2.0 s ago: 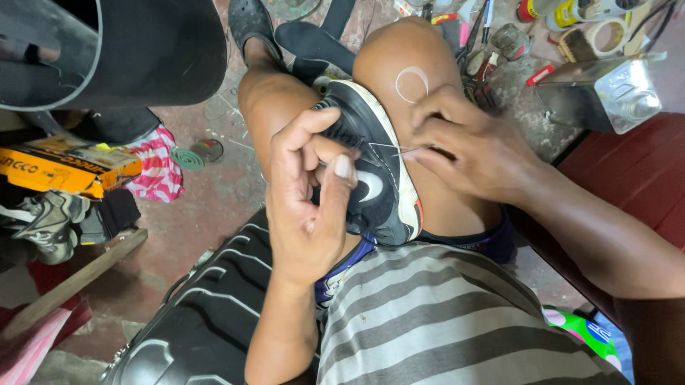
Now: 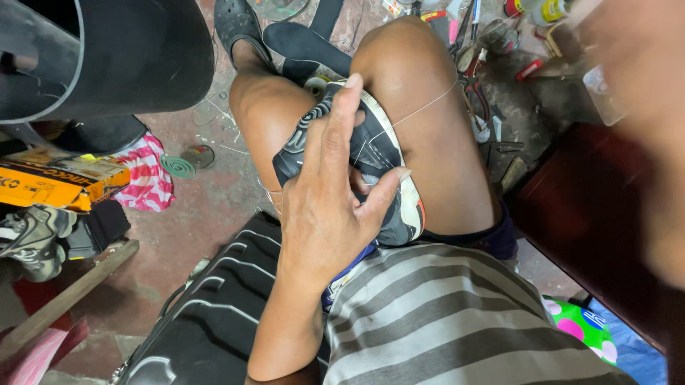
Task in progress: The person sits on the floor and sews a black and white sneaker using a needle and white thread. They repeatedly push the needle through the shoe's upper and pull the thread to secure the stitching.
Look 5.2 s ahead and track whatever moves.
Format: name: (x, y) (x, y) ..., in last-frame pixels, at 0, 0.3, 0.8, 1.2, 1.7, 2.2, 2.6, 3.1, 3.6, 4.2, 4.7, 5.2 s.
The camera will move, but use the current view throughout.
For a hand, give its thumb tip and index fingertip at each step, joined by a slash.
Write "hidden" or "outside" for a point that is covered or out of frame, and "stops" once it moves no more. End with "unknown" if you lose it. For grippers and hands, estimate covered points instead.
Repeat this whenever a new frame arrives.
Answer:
black and white sneaker: (372, 155) (374, 167) (347, 160) (348, 158) (348, 159) (356, 163) (344, 163) (324, 165) (345, 170) (353, 169) stops
sewing awl needle: hidden (391, 162) (408, 139) (404, 134) (429, 136) (430, 135) (399, 127) (309, 87) (394, 92) (497, 98) (480, 158) (433, 174)
white thread: (417, 111) (420, 109) (382, 130) (243, 198) (384, 136) (398, 141) (428, 81) (377, 53) (359, 133) (409, 118) (421, 100) (421, 100)
left hand: (400, 175)/(348, 75) (369, 179)/(343, 114) (322, 199)/(315, 206) (193, 213)/(198, 228) (331, 185)/(321, 180) (321, 188)/(308, 214) (336, 190)/(329, 180) (325, 184)/(318, 185) (313, 195)/(300, 219) (196, 218)/(203, 212) (337, 184)/(341, 165) (344, 195)/(349, 176)

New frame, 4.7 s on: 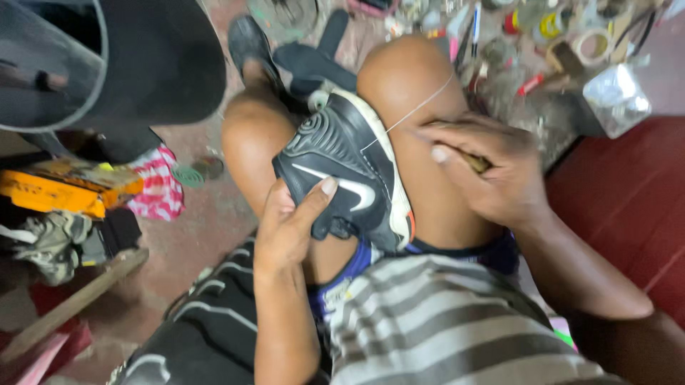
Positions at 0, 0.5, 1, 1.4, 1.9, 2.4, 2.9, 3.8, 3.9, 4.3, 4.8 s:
black and white sneaker: (348, 171) (348, 171) (347, 163) (342, 164) (365, 170) (358, 170) (353, 172) (334, 172) (337, 175) (346, 171) (335, 170)
sewing awl needle: (469, 159) (424, 175) (403, 160) (369, 141) (419, 139) (423, 135) (411, 144) hidden hidden hidden hidden
white thread: (407, 115) (407, 115) (407, 115) (407, 115) (407, 115) (278, 189) (268, 190) (427, 64) (427, 66) (363, 117) (262, 197)
left hand: (333, 185)/(338, 168) (340, 197)/(346, 179) (344, 194)/(349, 177) (345, 186)/(349, 176) (325, 197)/(329, 182) (332, 199)/(322, 180) (307, 197)/(321, 192) (317, 169)/(323, 157) (309, 177)/(314, 167) (320, 195)/(327, 186) (336, 189)/(345, 180)
right hand: (439, 150)/(427, 134) (407, 168)/(386, 152) (404, 161)/(386, 144) (389, 139)/(392, 141) (403, 147)/(408, 136) (405, 147)/(415, 133) (391, 159)/(408, 145) (364, 157)/(354, 136) (365, 158)/(353, 137) (385, 157)/(388, 136) (398, 146)/(390, 143)

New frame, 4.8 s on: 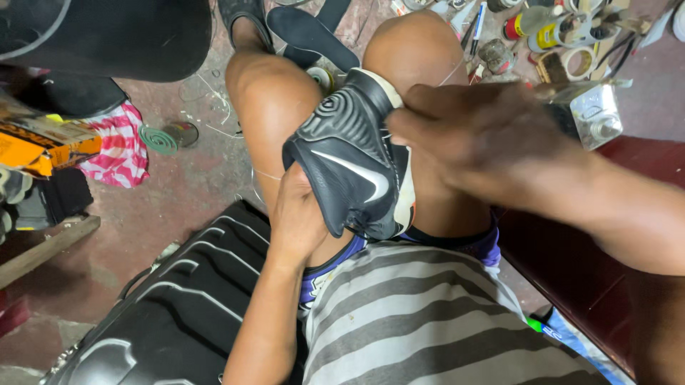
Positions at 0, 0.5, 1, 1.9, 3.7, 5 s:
black and white sneaker: (351, 153) (351, 154) (356, 153) (353, 159) (378, 141) (344, 153)
sewing awl needle: hidden (395, 127) (424, 121) (480, 111) hidden (412, 126)
white thread: (265, 174) (263, 176) (267, 174) (413, 118) (430, 127) (236, 171)
left hand: (344, 173)/(353, 165) (351, 174)/(358, 167) (355, 175)/(359, 164) (287, 187)/(281, 168) (407, 164)/(362, 48) (167, 179)/(168, 201)
right hand: (421, 134)/(413, 130) (407, 134)/(411, 124) (414, 140)/(431, 131) (449, 122)/(506, 113) (591, 53)/(591, 40) (359, 155)/(378, 103)

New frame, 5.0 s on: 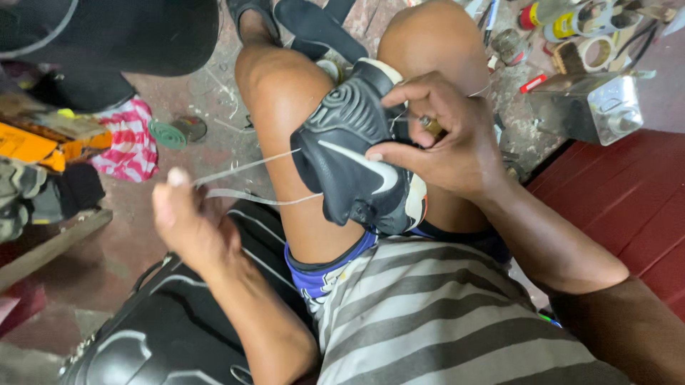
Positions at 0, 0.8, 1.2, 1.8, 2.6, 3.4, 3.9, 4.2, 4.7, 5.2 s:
black and white sneaker: (355, 150) (363, 147) (363, 148) (343, 165) (367, 156) (377, 141) (373, 136) (375, 140) (367, 140) (356, 140)
sewing awl needle: (426, 123) (450, 124) (488, 119) (339, 88) (599, 125) (483, 176) (445, 152) (441, 153) (418, 142) (404, 138)
white thread: (246, 168) (275, 139) (423, 123) (451, 65) (461, 106) (484, 125) stops
left hand: (179, 176)/(180, 198) (332, 173)/(326, 172) (349, 183)/(330, 158) (327, 169)/(315, 179) (355, 169)/(357, 152) (378, 157)/(386, 139) (372, 156)/(380, 137) (384, 170)/(389, 150) (378, 168)/(377, 157) (344, 177)/(345, 171)
right hand: (371, 152)/(391, 99) (416, 156)/(432, 81) (463, 125)/(476, 129) (317, 77)/(339, 84) (624, 81)/(596, 91) (461, 164)/(448, 141) (456, 161)/(440, 142) (461, 164)/(443, 145) (440, 156)/(431, 148) (409, 142)/(418, 134)

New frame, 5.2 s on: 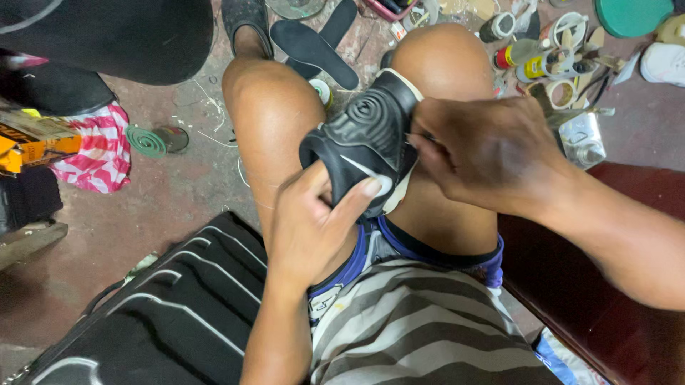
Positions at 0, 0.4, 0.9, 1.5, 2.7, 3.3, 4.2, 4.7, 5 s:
black and white sneaker: (364, 139) (396, 144) (389, 149) (381, 145) (385, 151) (401, 133) (406, 131) (382, 130) (393, 125)
sewing awl needle: (415, 136) (477, 144) (443, 141) (432, 140) (479, 140) (514, 163) (473, 173) (486, 170) (491, 168)
white thread: (262, 205) (334, 181) (264, 195) (277, 183) (452, 148) (486, 143) (452, 167) (480, 114) (461, 135)
left hand: (354, 173)/(353, 169) (324, 188)/(305, 174) (351, 178)/(351, 179) (370, 176)/(385, 175) (366, 175)/(383, 173) (467, 180)/(465, 149) (439, 185)/(448, 93) (451, 197)/(432, 90) (459, 188)/(443, 83)
right hand: (420, 141)/(431, 132) (452, 142)/(463, 142) (442, 144)/(466, 141) (434, 151)/(461, 139) (447, 159)/(510, 143) (470, 155)/(521, 164) (435, 184)/(449, 166) (631, 101)/(634, 84) (506, 160)/(501, 140)

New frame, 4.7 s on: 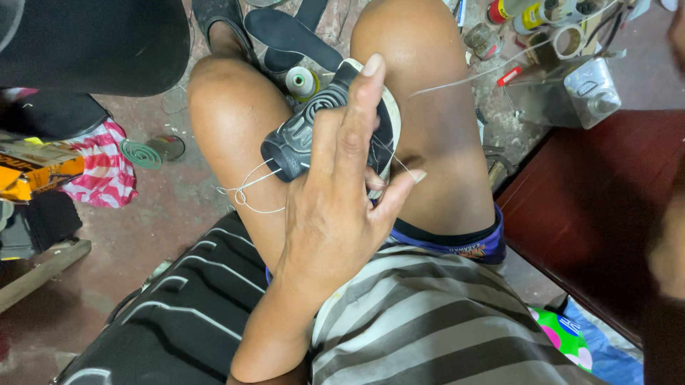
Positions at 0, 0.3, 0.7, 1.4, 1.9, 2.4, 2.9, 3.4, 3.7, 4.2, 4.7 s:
black and white sneaker: (321, 123) (325, 118) (336, 132) (323, 131) (329, 134) (335, 133) (309, 133) (294, 118) (328, 130) (341, 121) (337, 121)
sewing awl needle: (458, 145) (467, 141) (459, 129) (408, 123) (443, 137) (445, 127) (357, 135) (328, 126) (346, 126) (376, 128) (404, 129)
white thread: (444, 86) (410, 117) (415, 123) (229, 162) (394, 108) (398, 135) (424, 64) (404, 53) (408, 91) (440, 96) (440, 96)
left hand: (416, 181)/(367, 72) (419, 171)/(368, 64) (273, 193)/(283, 165) (157, 178)/(161, 185) (290, 164)/(281, 175) (283, 171)/(278, 182) (298, 170)/(298, 158) (280, 169)/(275, 195) (163, 172)/(180, 172) (344, 149)/(344, 132) (340, 156)/(341, 136)
right hand: (627, 42)/(629, 22) (483, 130)/(473, 110) (430, 148)/(435, 93) (353, 152)/(375, 92) (415, 178)/(421, 60) (419, 144)/(434, 132) (319, 125)/(342, 125) (297, 98)/(318, 105) (457, 38)/(453, 63) (567, 64)/(545, 62) (417, 134)/(403, 116)

